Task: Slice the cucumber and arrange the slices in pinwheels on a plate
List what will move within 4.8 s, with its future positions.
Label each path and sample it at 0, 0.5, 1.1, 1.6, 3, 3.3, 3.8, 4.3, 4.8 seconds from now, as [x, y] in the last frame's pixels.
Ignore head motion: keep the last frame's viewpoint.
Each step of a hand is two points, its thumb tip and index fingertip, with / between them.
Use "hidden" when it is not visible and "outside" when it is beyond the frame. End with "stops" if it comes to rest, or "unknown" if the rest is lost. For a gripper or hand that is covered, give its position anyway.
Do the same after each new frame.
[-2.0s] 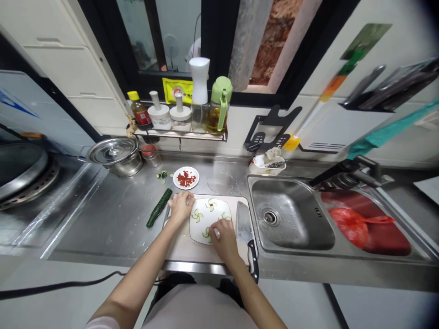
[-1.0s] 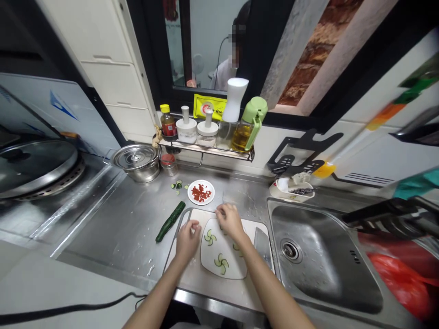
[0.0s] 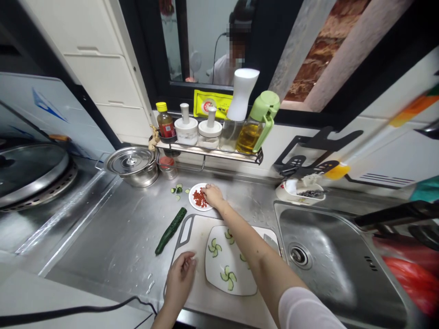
small red chili piece: hidden hidden [208, 198] [208, 198] [251, 259] stops
left hand: [195, 259]/[194, 255] [196, 255]/[195, 252] [198, 252]/[196, 250] [204, 205]/[203, 201] [240, 251]/[240, 251] [240, 256]/[240, 255] [243, 255]/[242, 256] stops
right hand: [205, 193]/[202, 193] [205, 194]/[203, 197] [209, 198]/[208, 199] [209, 198]/[208, 200] [251, 254]/[251, 257] [252, 260]/[251, 263] stops

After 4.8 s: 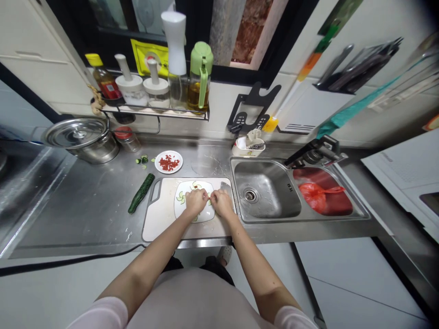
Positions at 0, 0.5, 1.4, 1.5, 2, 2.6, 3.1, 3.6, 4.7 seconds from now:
small red chili piece: hidden hidden hidden hidden hidden hidden hidden [178, 161] [186, 189]
left hand: [206, 196]/[206, 197] [206, 196]/[206, 196] [195, 199]/[196, 199] [193, 199]/[194, 199] [182, 200]/[183, 199] [176, 199]/[178, 199] [173, 199]/[175, 199] [176, 192]/[176, 192] [183, 190]/[184, 192]
right hand: [211, 197]/[211, 198] [212, 196]/[211, 197] [212, 181]/[210, 184] [205, 176]/[203, 179] [178, 165]/[178, 167] [174, 161]/[172, 161] [174, 157]/[172, 159] [179, 161]/[177, 161] [189, 188]/[186, 189]

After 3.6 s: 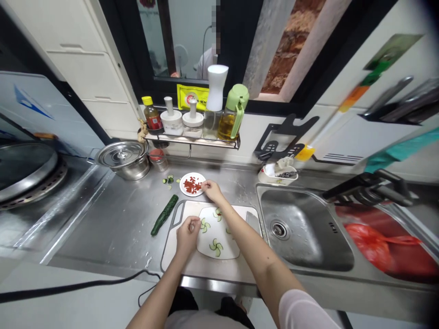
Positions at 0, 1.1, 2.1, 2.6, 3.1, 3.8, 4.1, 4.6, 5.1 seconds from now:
small red chili piece: [202, 186] [210, 220] [217, 242] [215, 243] [215, 246] stops
left hand: [199, 221]/[199, 221] [207, 221]/[207, 222] [213, 240]/[212, 242] [212, 241]/[211, 242] stops
right hand: [203, 186]/[200, 186] [213, 219]/[210, 220] [218, 240]/[218, 243] [218, 243]/[218, 247] stops

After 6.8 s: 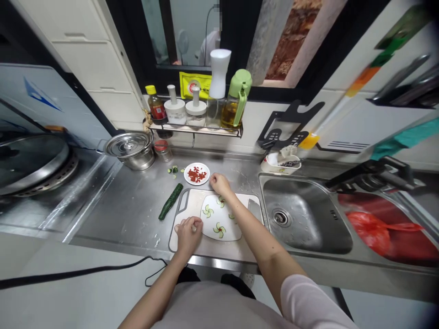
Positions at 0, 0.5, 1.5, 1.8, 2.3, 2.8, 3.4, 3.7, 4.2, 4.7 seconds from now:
small red chili piece: hidden hidden hidden [205, 170] [203, 178] [209, 207] [208, 211] stops
left hand: [199, 222]/[201, 223] [198, 222]/[201, 222] [195, 221]/[197, 222] [201, 220]/[203, 221] [197, 218]/[198, 217] [198, 210]/[199, 208] [205, 210]/[206, 210] stops
right hand: [212, 179]/[210, 181] [199, 172]/[197, 172] [204, 167]/[202, 168] [208, 171]/[205, 170] [206, 179]/[203, 179] [212, 207]/[210, 209] stops

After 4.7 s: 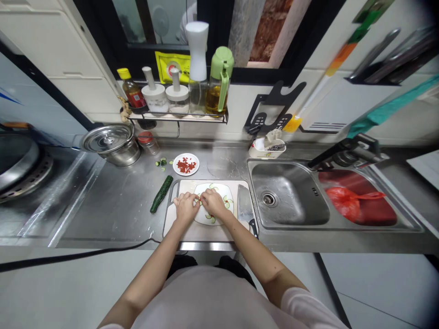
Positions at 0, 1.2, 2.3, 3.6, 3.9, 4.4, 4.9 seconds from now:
left hand: [197, 200]/[198, 199] [194, 198]/[196, 197] [198, 199]/[199, 199] [196, 200]/[195, 198] [195, 198]/[195, 198] [188, 201]/[188, 199] [191, 211]/[191, 204]
right hand: [203, 198]/[202, 200] [205, 196]/[205, 197] [204, 195]/[205, 196] [202, 196]/[201, 198] [202, 195]/[202, 197] [239, 191]/[237, 190] [233, 218]/[234, 212]

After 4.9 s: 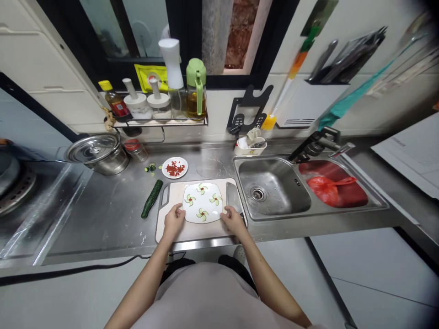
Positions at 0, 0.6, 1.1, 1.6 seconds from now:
white square plate: [203, 202] [202, 203] [205, 208] [210, 213]
left hand: [182, 211]/[181, 205] [185, 214]/[184, 206] [187, 223]/[182, 210] [191, 229]/[185, 213]
right hand: [222, 213]/[223, 208] [220, 213]/[221, 206] [226, 219]/[228, 212] [222, 222]/[223, 217]

